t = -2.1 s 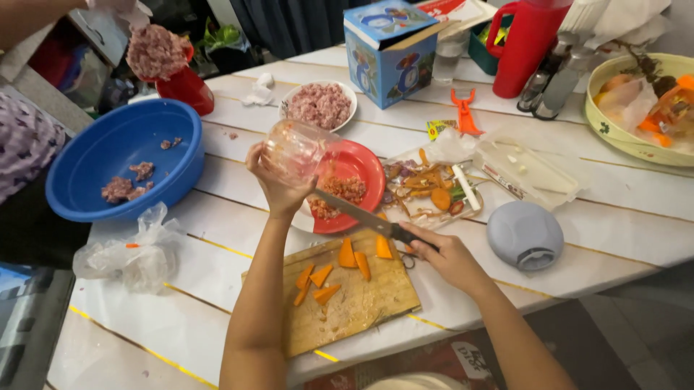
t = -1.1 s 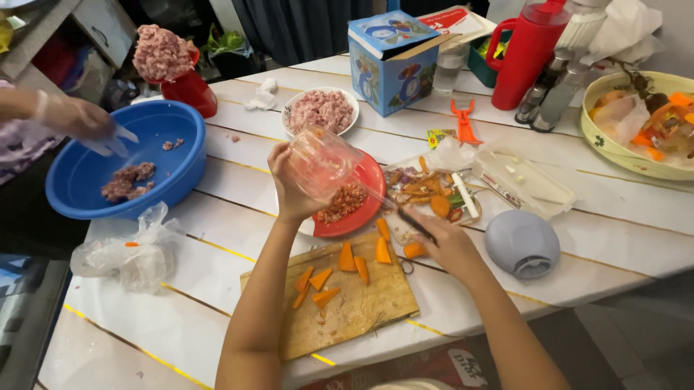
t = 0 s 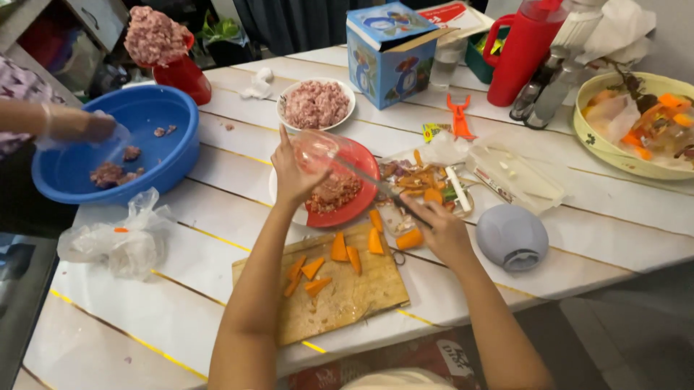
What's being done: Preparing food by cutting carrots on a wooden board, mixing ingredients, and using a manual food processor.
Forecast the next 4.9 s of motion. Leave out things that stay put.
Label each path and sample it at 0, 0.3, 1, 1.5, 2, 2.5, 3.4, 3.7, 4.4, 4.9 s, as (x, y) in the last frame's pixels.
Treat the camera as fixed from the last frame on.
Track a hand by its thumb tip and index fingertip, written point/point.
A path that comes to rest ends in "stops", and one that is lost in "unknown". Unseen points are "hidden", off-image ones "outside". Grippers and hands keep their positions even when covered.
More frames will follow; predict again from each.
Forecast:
clear plastic chopper bowl: (318, 153) (317, 137) (320, 141) (250, 149) (225, 186) stops
black-handled kitchen knife: (384, 190) (372, 200) (392, 191) (415, 197) (404, 180) (409, 177) (406, 177) (399, 185) (469, 167) (519, 161)
left hand: (336, 170)/(279, 126) (340, 168)/(277, 107) (337, 171)/(287, 118) (271, 153)/(208, 140) (184, 187)/(171, 194) (174, 200)/(163, 197) (199, 194)/(189, 191) (202, 194)/(190, 190) (198, 192)/(189, 193) (197, 198)/(193, 195)
right hand: (415, 220)/(403, 200) (405, 231)/(388, 209) (423, 225)/(411, 204) (427, 224)/(426, 200) (426, 224)/(431, 201) (430, 221)/(434, 200) (433, 217)/(433, 199) (434, 221)/(425, 206) (475, 209)/(494, 187) (527, 199)/(537, 175)

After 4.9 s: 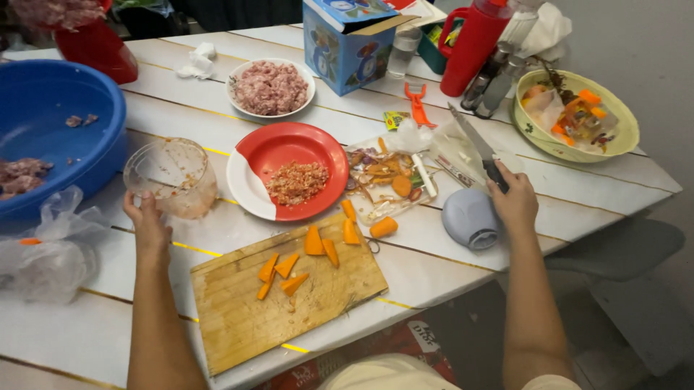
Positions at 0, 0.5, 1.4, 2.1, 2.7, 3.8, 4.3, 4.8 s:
black-handled kitchen knife: (480, 147) (478, 148) (486, 153) (486, 153) (476, 150) (446, 152) stops
thick carrot end chunk: (383, 227) (383, 227) (383, 227) (383, 227) (383, 227) (383, 230) (382, 213) (334, 234)
left hand: (144, 195)/(134, 191) (128, 198)/(122, 194) (140, 205)/(93, 194) (142, 203)/(101, 192) (245, 268)/(229, 242) (179, 234)/(154, 215) (144, 253)/(114, 240) (151, 247)/(127, 230)
right hand: (489, 183)/(497, 161) (464, 193)/(480, 167) (458, 217)/(447, 209) (486, 219)/(474, 210) (479, 180)/(496, 161) (392, 243)/(375, 218) (385, 224)/(378, 204) (363, 219)/(370, 188)

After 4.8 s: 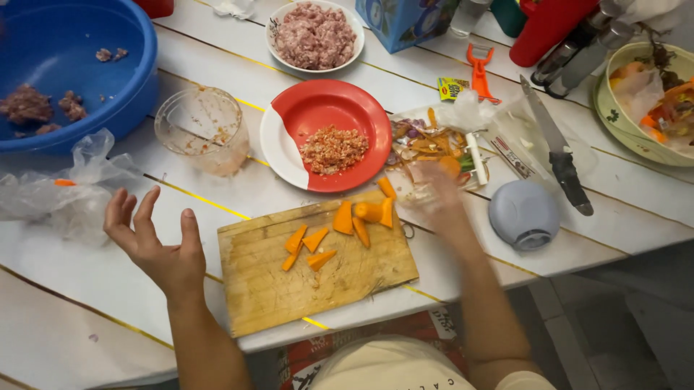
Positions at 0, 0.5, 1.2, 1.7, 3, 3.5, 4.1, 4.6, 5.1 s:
clear plastic chopper bowl: (203, 130) (203, 130) (203, 130) (203, 130) (224, 174) (240, 184) (231, 183) (232, 173) (242, 172)
black-handled kitchen knife: (556, 147) (556, 147) (556, 147) (556, 147) (556, 147) (556, 147) (556, 147) (556, 147) (567, 136)
white chopper blade shaft: (476, 159) (477, 154) (470, 150) (469, 145) (497, 143) (497, 144) (483, 144) stops
left hand: (182, 210)/(157, 191) (180, 210)/(152, 191) (193, 208)/(168, 188) (203, 208)/(181, 187) (263, 211)/(131, 214) (269, 225)/(164, 213) (281, 210)/(180, 201) (271, 210)/(167, 194) (275, 209)/(178, 177)
right hand: (405, 202)/(418, 169) (475, 175)/(486, 151) (475, 160)/(494, 137) (467, 149)/(479, 129) (494, 142)/(511, 131) (494, 146)/(507, 136) (476, 147)/(492, 137) (479, 148)/(507, 123) (560, 177)/(582, 155)

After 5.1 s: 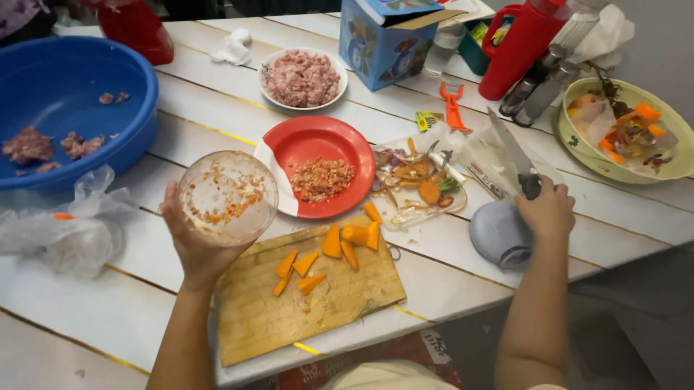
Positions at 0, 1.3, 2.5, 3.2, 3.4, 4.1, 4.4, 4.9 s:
clear plastic chopper bowl: (228, 199) (296, 161) (320, 156) (325, 151) (328, 150) (340, 140) (341, 134) (334, 134)
black-handled kitchen knife: (517, 158) (403, 203) (431, 187) (451, 158) (447, 165) (467, 145) (471, 142) (480, 151)
left hand: (258, 233)/(168, 203) (317, 193)/(292, 168) (331, 187)/(313, 154) (335, 191)/(334, 163) (333, 190)/(336, 163) (336, 180)/(346, 162) (339, 171)/(352, 160) (335, 172)/(343, 154)
right hand: (522, 196)/(541, 176) (415, 201)/(394, 191) (435, 182)/(414, 176) (443, 163)/(431, 156) (441, 174)/(429, 163) (451, 157)/(439, 153) (449, 155)/(434, 150) (455, 167)/(443, 160)

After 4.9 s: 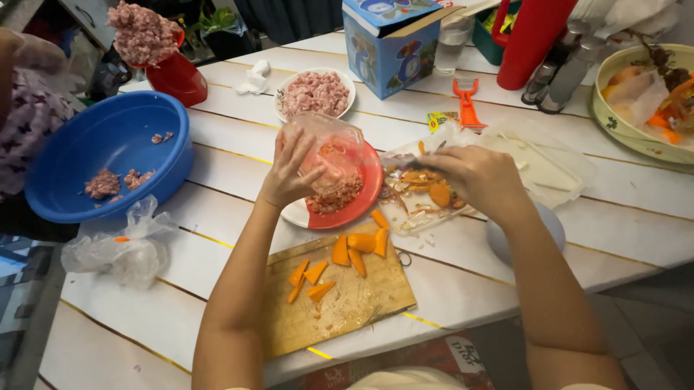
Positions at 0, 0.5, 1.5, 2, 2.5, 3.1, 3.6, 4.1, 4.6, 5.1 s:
clear plastic chopper bowl: (323, 151) (321, 146) (322, 147) (323, 148) (308, 140) (298, 148) (280, 150) (217, 178) (207, 218) (204, 219)
black-handled kitchen knife: (399, 161) (392, 164) (390, 169) (392, 160) (377, 172) (370, 198) (355, 202) (500, 147) (398, 186) (231, 179)
left hand: (328, 186)/(330, 168) (336, 184)/(335, 160) (332, 187)/(327, 170) (334, 185)/(339, 172) (323, 164)/(336, 163) (315, 165)/(337, 172) (302, 165)/(323, 169) (251, 195)/(161, 198) (240, 234)/(147, 239) (240, 235)/(153, 235)
right hand: (439, 170)/(426, 165) (424, 191)/(409, 171) (429, 182)/(413, 170) (437, 173)/(418, 160) (419, 197)/(407, 179) (418, 224)/(409, 204) (401, 228)/(391, 201) (563, 186)/(558, 155) (524, 171)/(523, 166) (447, 172)/(459, 165)

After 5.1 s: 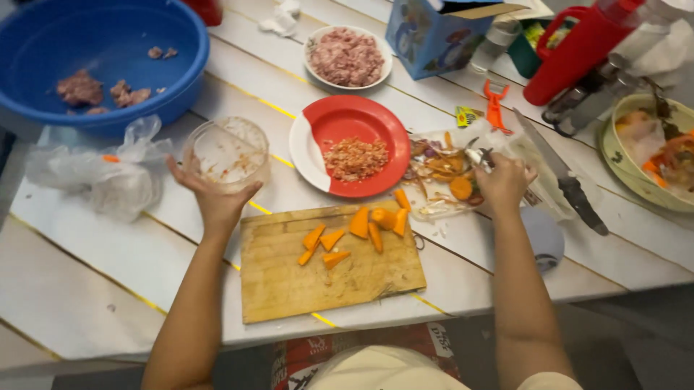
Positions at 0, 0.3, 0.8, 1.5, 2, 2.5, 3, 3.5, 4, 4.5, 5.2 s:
clear plastic chopper bowl: (228, 155) (226, 156) (230, 155) (247, 161) (247, 157) (242, 156) (241, 156) (243, 151) stops
black-handled kitchen knife: (560, 172) (560, 172) (560, 172) (560, 172) (560, 172) (560, 172) (560, 172) (560, 172) (559, 162) (579, 164) (347, 274)
white chopper blade shaft: (478, 159) (482, 156) (422, 113) (242, 165) (242, 168) (246, 165) (248, 167) (249, 157) stops
small carrot wedge: (313, 236) (313, 236) (313, 236) (313, 236) (313, 236) (313, 236) (313, 236) (313, 236) (313, 236) (313, 236) (285, 229)
left hand: (262, 182)/(167, 159) (263, 183)/(168, 156) (267, 185)/(164, 157) (273, 197)/(206, 140) (276, 191)/(189, 159) (275, 188)/(181, 155) (275, 188)/(179, 155) (273, 186)/(168, 157) (279, 200)/(257, 191) (322, 246)/(316, 229) (281, 239)/(278, 233)
right hand: (474, 166)/(487, 162) (479, 163)/(490, 158) (415, 128)/(425, 110) (253, 162)/(257, 164) (250, 168)/(254, 166) (268, 166)/(238, 150) (258, 158)/(252, 152) (315, 172)/(304, 149) (580, 207)/(583, 182) (585, 199)/(596, 173) (395, 309)/(372, 279)

